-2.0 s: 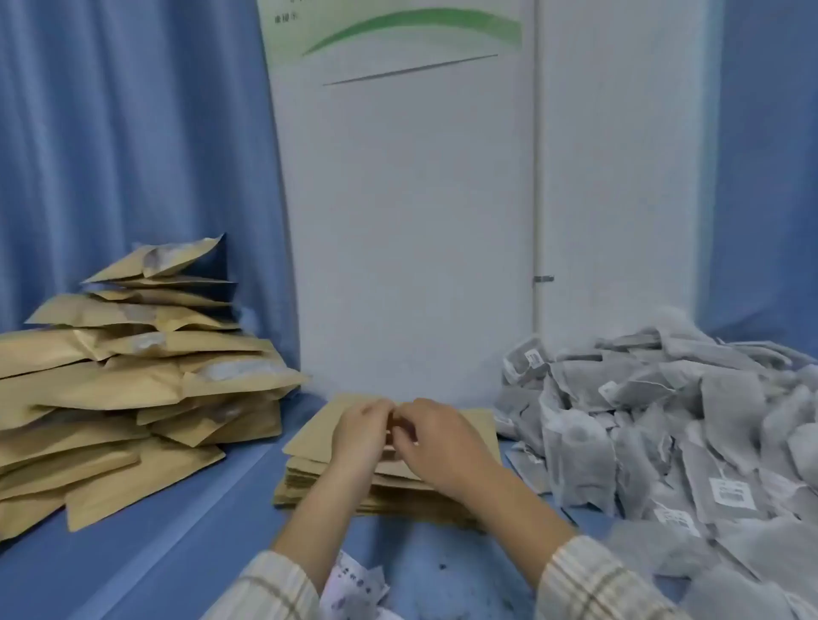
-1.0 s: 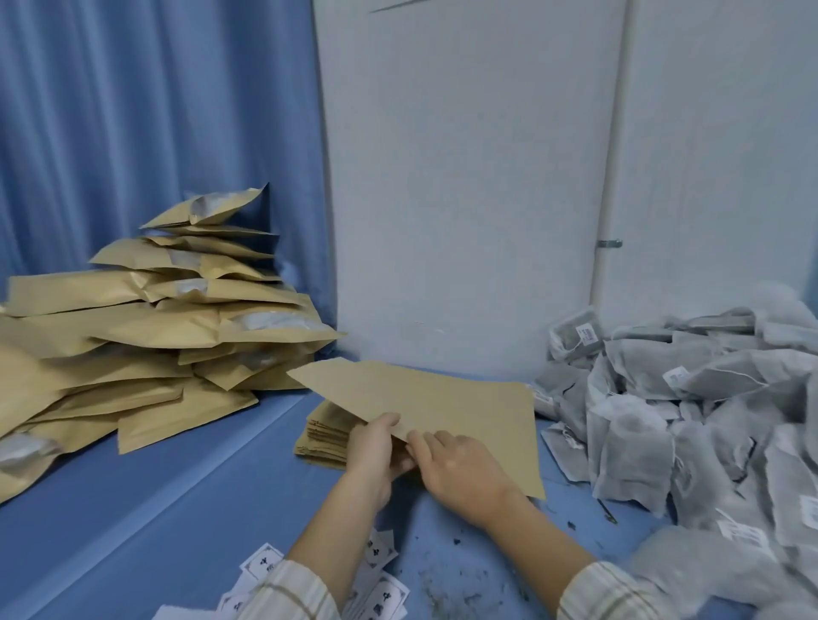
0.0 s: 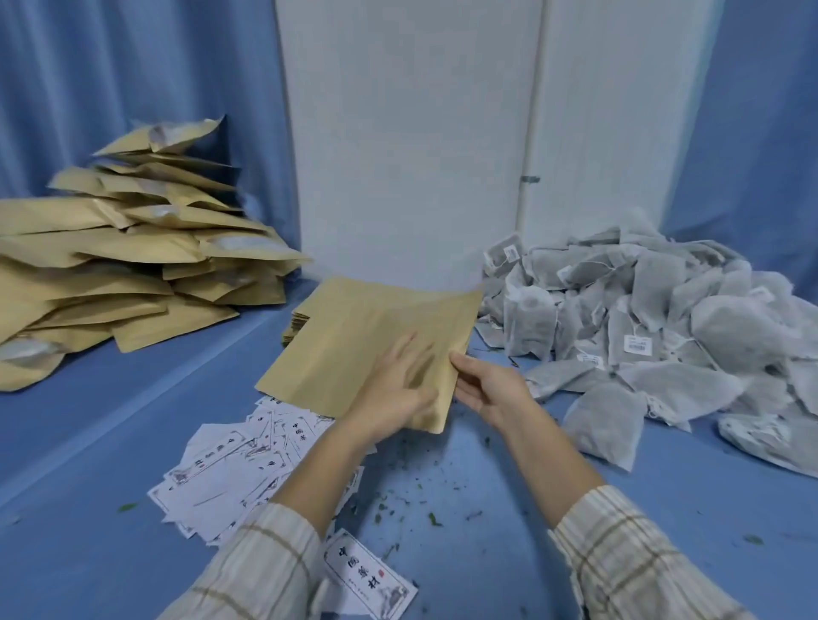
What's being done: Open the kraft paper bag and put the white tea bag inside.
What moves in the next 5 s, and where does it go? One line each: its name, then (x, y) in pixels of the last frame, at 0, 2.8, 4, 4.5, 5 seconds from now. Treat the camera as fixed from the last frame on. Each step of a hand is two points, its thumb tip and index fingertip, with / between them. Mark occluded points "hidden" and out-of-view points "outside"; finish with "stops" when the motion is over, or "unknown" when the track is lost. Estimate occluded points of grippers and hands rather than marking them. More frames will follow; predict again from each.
kraft paper bag with window: (371, 355) (405, 340) (405, 367) (442, 378) (453, 391)
white tea bag: (557, 376) (557, 376) (529, 342) hidden hidden
white tea bag: (605, 422) (605, 422) (605, 422) (605, 422) (581, 429)
left hand: (434, 391)/(432, 335) (478, 339)/(480, 310) (462, 348)/(444, 340) (495, 360)/(495, 346) (521, 374)/(497, 368)
right hand: (446, 359)/(445, 360) (484, 327)/(471, 333) (520, 344)/(528, 338) (511, 359)/(508, 374) (587, 440)/(572, 388)

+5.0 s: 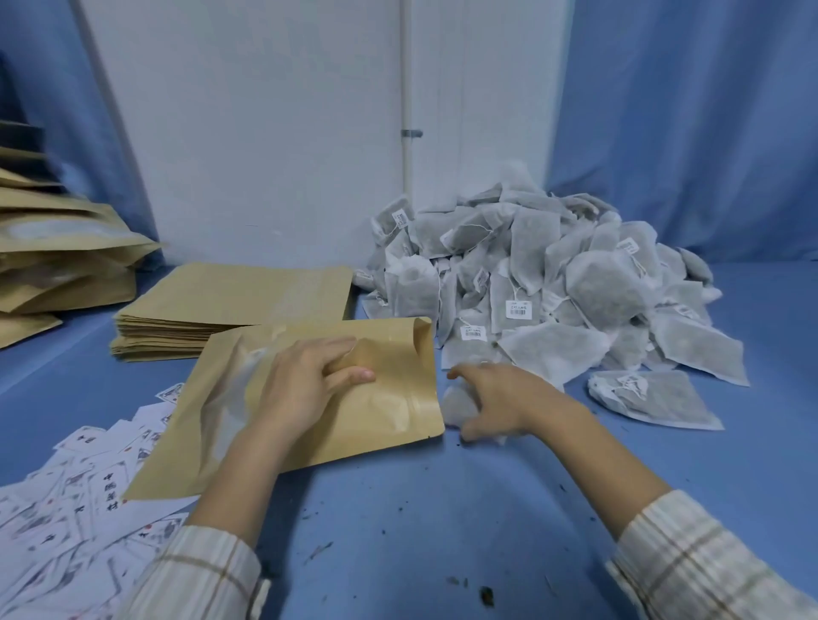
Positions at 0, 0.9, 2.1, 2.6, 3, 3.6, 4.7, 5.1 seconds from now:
kraft paper bag with window: (300, 399) (314, 394) (360, 387) (376, 380) (374, 380) (369, 368) (381, 346) (212, 357)
white tea bag: (553, 350) (553, 350) (553, 350) (550, 353) (526, 343) (500, 335) hidden hidden
left hand: (378, 368)/(359, 361) (381, 367)/(370, 364) (430, 368)/(425, 343) (453, 346)/(442, 340) (441, 341)/(434, 337) (429, 324)/(426, 324) (462, 349)/(467, 324) (312, 346)/(322, 312)
right hand: (461, 426)/(448, 368) (392, 379)/(377, 374) (452, 339)/(438, 342) (518, 362)/(529, 343) (545, 333)/(548, 352) (524, 326)/(533, 354) (466, 334)/(474, 333) unknown

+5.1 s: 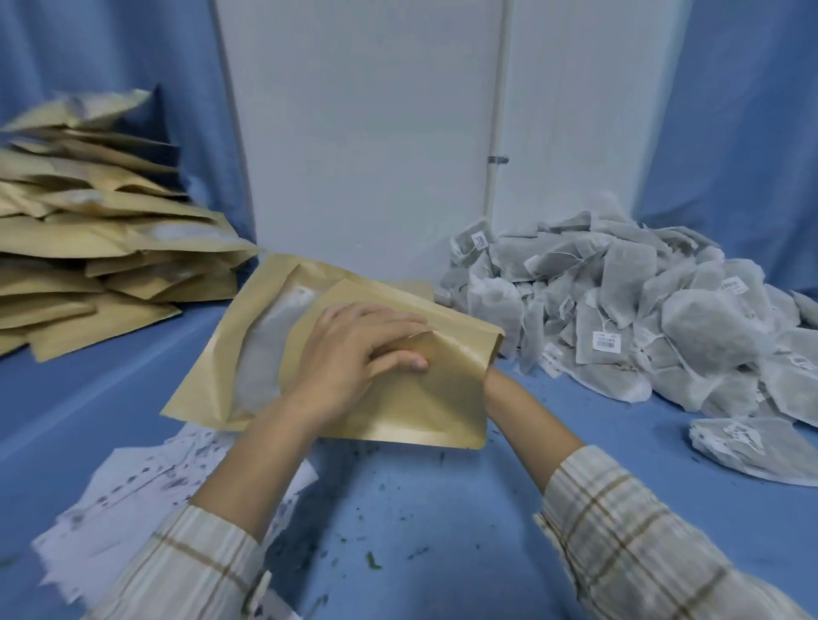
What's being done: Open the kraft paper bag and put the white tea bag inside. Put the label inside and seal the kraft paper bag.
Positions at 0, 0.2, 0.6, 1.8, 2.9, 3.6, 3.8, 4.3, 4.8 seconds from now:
kraft paper bag with window: (339, 358) (198, 379) (53, 404) (86, 409) (180, 343) (215, 307) (235, 300) (271, 315) (259, 304)
white printed paper label: hidden hidden hidden (283, 387) (172, 344) (190, 273) hidden hidden hidden
left hand: (426, 357)/(433, 327) (294, 368)/(302, 335) (194, 371)/(203, 324) (176, 348)/(201, 348) (148, 269)/(192, 264) (195, 208)/(232, 203) (224, 197)/(267, 197) (188, 184)/(244, 199) (205, 159)/(209, 154)

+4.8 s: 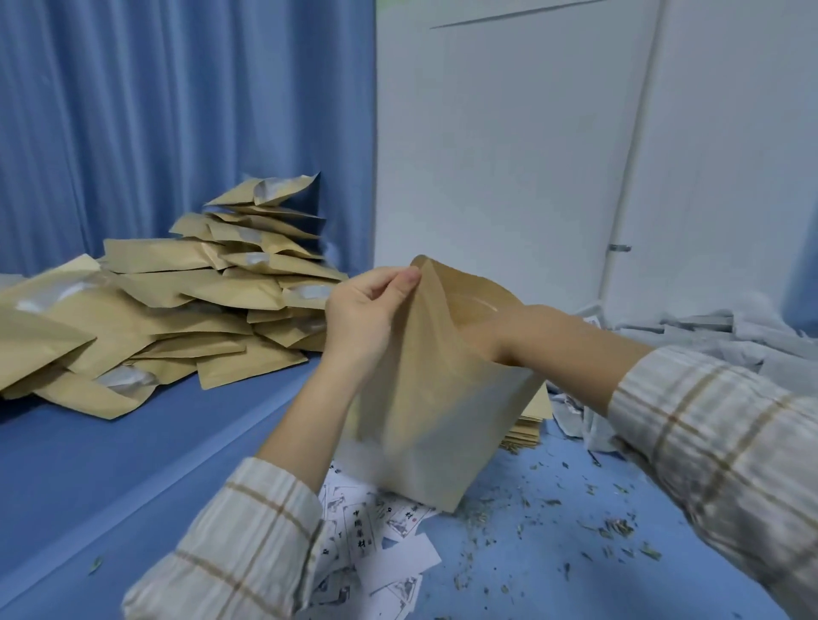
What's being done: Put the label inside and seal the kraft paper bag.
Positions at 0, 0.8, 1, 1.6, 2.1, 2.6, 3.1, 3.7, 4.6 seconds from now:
kraft paper bag with window: (428, 390) (451, 393) (465, 422) (457, 419) (489, 453) (510, 445) (517, 437) (477, 416) (472, 378)
left hand: (410, 270)/(419, 269) (355, 247)/(373, 263) (383, 254)/(392, 269) (416, 285)/(418, 310) (427, 296)/(429, 318) (432, 289)/(433, 306) (419, 288)/(423, 330) (384, 287)/(383, 336) (390, 291)/(392, 294)
right hand: (440, 352)/(431, 340) (527, 270)/(551, 291) (525, 267)/(551, 285) (518, 287)/(525, 219) (443, 309)/(465, 310) (449, 303)/(498, 297) (447, 265)/(485, 299) (530, 257)/(573, 311) (540, 390)/(527, 367)

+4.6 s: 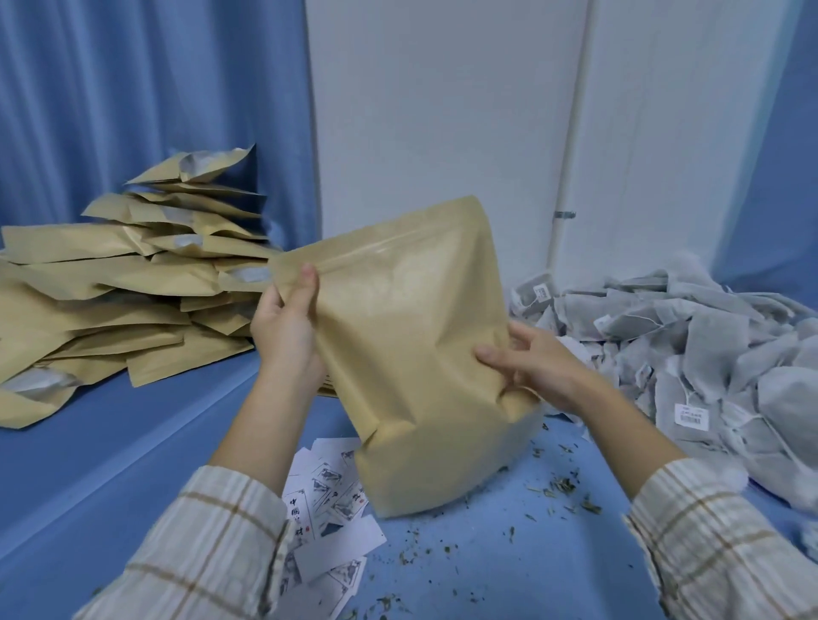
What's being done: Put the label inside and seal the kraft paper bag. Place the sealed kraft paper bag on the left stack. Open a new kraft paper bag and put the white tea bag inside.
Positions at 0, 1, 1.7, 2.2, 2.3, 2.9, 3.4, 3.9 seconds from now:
kraft paper bag with window: (409, 352) outside outside stops
kraft paper bag: hidden (334, 349) (334, 349) (404, 348) (404, 349) (352, 310) (315, 419) (332, 473)
left hand: (312, 264)/(314, 267) outside (210, 359)/(226, 353) (345, 374)/(348, 385) (363, 372)/(367, 381) (349, 351)/(363, 354) (279, 447)/(321, 371) (385, 547)/(377, 438)
right hand: (474, 358)/(464, 336) (45, 308)/(35, 316) (170, 347)/(164, 345) (395, 387)/(400, 363) (401, 398)/(399, 385) (376, 369)/(363, 350) (423, 377)/(410, 376) (434, 451)/(426, 449)

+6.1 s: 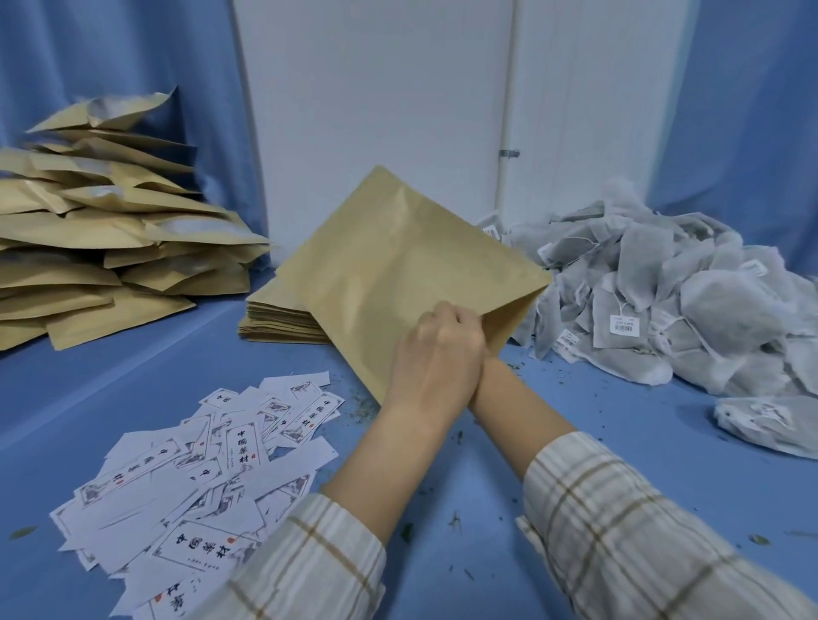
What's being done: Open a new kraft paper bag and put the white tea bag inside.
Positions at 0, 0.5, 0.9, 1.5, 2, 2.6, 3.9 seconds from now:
kraft paper bag: (403, 275) (377, 341) (424, 361) (510, 400) (516, 398) (537, 392) (475, 381)
white tea bag: (771, 424) (771, 424) (771, 424) outside (701, 354) hidden hidden
left hand: (450, 371)/(447, 353) (451, 376)/(462, 299) (511, 353)/(501, 318) (616, 377)/(599, 349) (616, 371)/(602, 346) (629, 373)/(616, 341) (560, 345)/(536, 329)

